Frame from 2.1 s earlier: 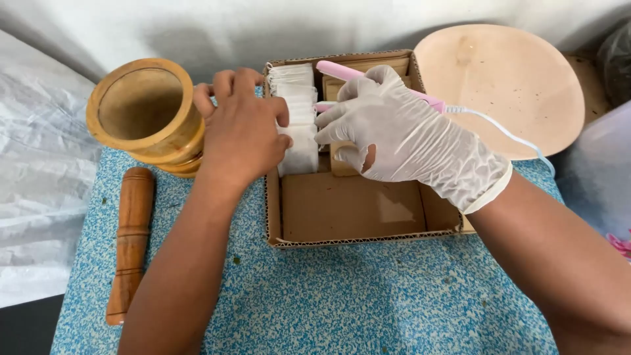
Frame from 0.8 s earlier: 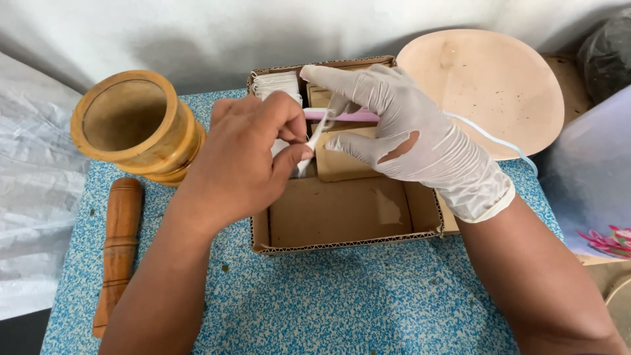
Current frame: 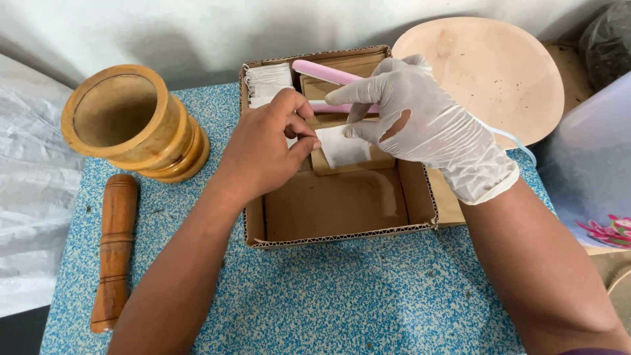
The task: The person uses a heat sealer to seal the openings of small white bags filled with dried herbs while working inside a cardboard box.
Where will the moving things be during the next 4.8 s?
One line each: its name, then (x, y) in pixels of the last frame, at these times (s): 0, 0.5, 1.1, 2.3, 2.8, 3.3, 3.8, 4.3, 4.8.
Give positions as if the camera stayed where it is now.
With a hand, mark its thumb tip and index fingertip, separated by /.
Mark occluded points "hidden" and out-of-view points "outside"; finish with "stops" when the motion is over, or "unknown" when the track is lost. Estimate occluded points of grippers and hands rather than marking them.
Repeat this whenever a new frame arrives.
pink heat sealer: (345, 80) (345, 80) (345, 80) (342, 64) (343, 102) (339, 100) (338, 102) stops
small white herb tea bag: (342, 146) (339, 142) (332, 136) (328, 125) (322, 133) (318, 131) stops
left hand: (314, 142)/(304, 120) (328, 148)/(313, 140) (321, 144)/(305, 151) (310, 134)/(302, 138) (306, 129)/(304, 123) (303, 130)/(293, 133) (301, 129)/(294, 129) (296, 126)/(295, 124) (297, 126)/(297, 121)
right hand: (358, 125)/(330, 108) (351, 120)/(332, 102) (373, 88)/(361, 53) (369, 83)/(345, 51) (353, 117)/(344, 74) (348, 113)/(340, 78) (353, 112)/(340, 80) (355, 110)/(337, 84) (354, 114)/(338, 78)

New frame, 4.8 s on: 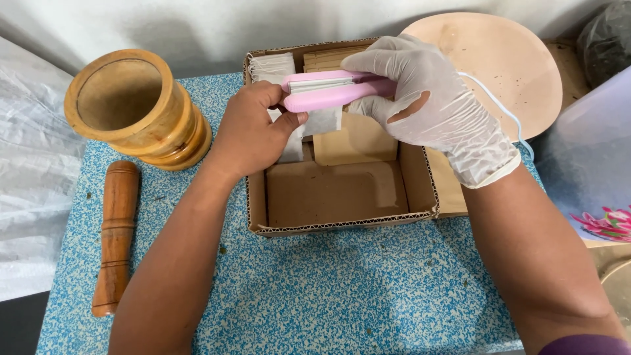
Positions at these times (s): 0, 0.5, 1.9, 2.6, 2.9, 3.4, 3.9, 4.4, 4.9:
pink heat sealer: (342, 92) (341, 91) (338, 93) (331, 89) (330, 92) (329, 95) stops
left hand: (303, 114)/(302, 109) (305, 116)/(305, 111) (311, 102)/(305, 106) (307, 96)/(301, 87) (312, 101)/(298, 104) (303, 98)/(302, 108) (303, 103)/(300, 111) (303, 101)/(302, 105) (301, 100)/(302, 102)
right hand: (360, 102)/(346, 66) (360, 98)/(345, 71) (338, 90)/(377, 103) (337, 80)/(371, 100) (338, 84)/(369, 101) (335, 89)/(360, 101) (335, 95)/(328, 47) (326, 100)/(320, 38) (331, 107)/(324, 57)

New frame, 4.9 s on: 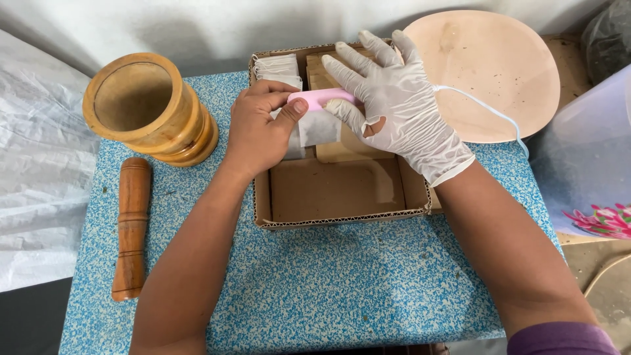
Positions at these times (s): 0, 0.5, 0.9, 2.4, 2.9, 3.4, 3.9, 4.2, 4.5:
right hand: (332, 108)/(326, 62) (329, 101)/(351, 93) (329, 102)/(353, 95) (329, 106)/(355, 99) (328, 115)/(335, 78) (330, 112)/(335, 78) (333, 111)/(334, 78) (335, 109)/(339, 85) (335, 111)/(336, 81)

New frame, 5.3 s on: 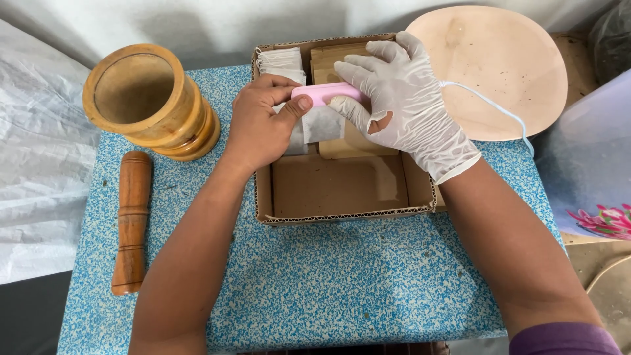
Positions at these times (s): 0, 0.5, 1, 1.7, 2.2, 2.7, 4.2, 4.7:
pink heat sealer: (332, 93) (332, 93) (332, 93) (332, 92) (333, 93) (333, 93) (374, 87) (375, 69)
small white herb tea bag: (323, 122) (323, 122) (323, 123) (323, 122) (323, 123) (323, 122) (350, 142) (350, 142)
left hand: (309, 98)/(309, 94) (309, 98)/(309, 95) (309, 97)/(309, 94) (309, 98)/(309, 97) (310, 97)/(310, 94) (309, 98)/(309, 96) (327, 106)/(324, 108) (335, 122)/(331, 84)
right hand: (340, 106)/(342, 77) (341, 106)/(340, 74) (341, 103)/(347, 84) (339, 103)/(346, 84) (337, 104)/(345, 80) (333, 105)/(348, 85) (364, 104)/(398, 94) (356, 89)/(384, 65)

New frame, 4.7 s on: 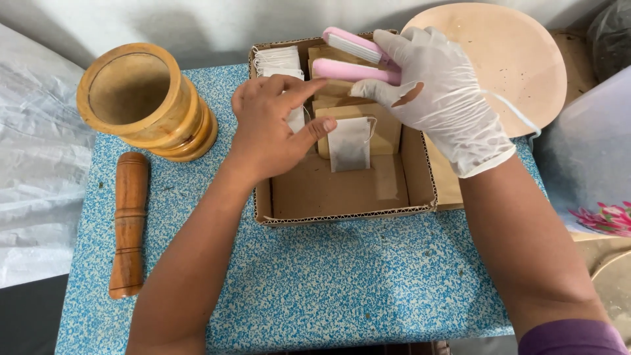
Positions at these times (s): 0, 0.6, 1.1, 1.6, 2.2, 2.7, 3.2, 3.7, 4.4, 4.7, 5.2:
pink heat sealer: (373, 67) (368, 71) (371, 73) (394, 68) stops
brown kraft paper pouch: (445, 177) (445, 177) (445, 177) (445, 177) (353, 147) (363, 133) (322, 87) (348, 127) (328, 105) (327, 106) (332, 112)
left hand: (333, 121)/(328, 83) (339, 134)/(326, 100) (338, 131)/(327, 99) (334, 137)/(333, 98) (372, 195)/(340, 172) (348, 133)/(347, 134) (290, 83)/(263, 51) (357, 175)/(355, 81) (352, 144)/(317, 62) (351, 142)/(321, 54) (352, 139)/(327, 66)
right hand: (354, 88)/(382, 63) (358, 86)/(370, 55) (357, 80)/(362, 47) (365, 112)/(350, 81) (375, 183)/(367, 171) (374, 129)/(358, 130) (380, 94)/(377, 53) (366, 90)/(347, 48) (348, 101)/(330, 54) (337, 102)/(335, 54) (333, 98)/(333, 49)

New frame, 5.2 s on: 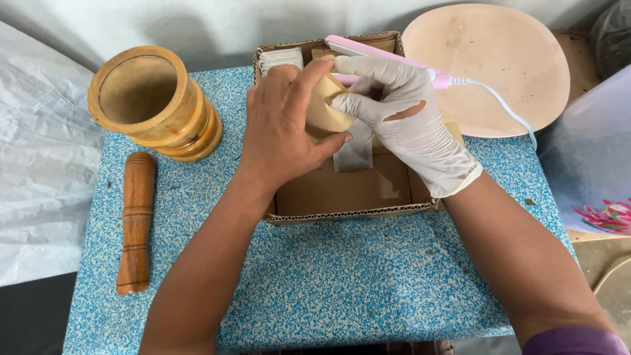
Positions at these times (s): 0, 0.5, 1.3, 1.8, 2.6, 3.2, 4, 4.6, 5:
brown kraft paper pouch: (327, 105) (323, 101) (327, 103) (319, 100) (323, 88) stops
left hand: (351, 136)/(326, 64) (348, 129)/(319, 55) (336, 143)/(321, 57) (336, 138)/(313, 54) (338, 136)/(303, 52) (322, 132)/(298, 49) (328, 129)/(294, 48) stops
right hand: (332, 95)/(332, 48) (334, 109)/(334, 84) (361, 73)/(334, 102) (334, 125)/(329, 96) (333, 100)/(347, 109) (328, 106)/(365, 120) (344, 86)/(353, 101) (342, 90)/(361, 109) (337, 96)/(359, 116)

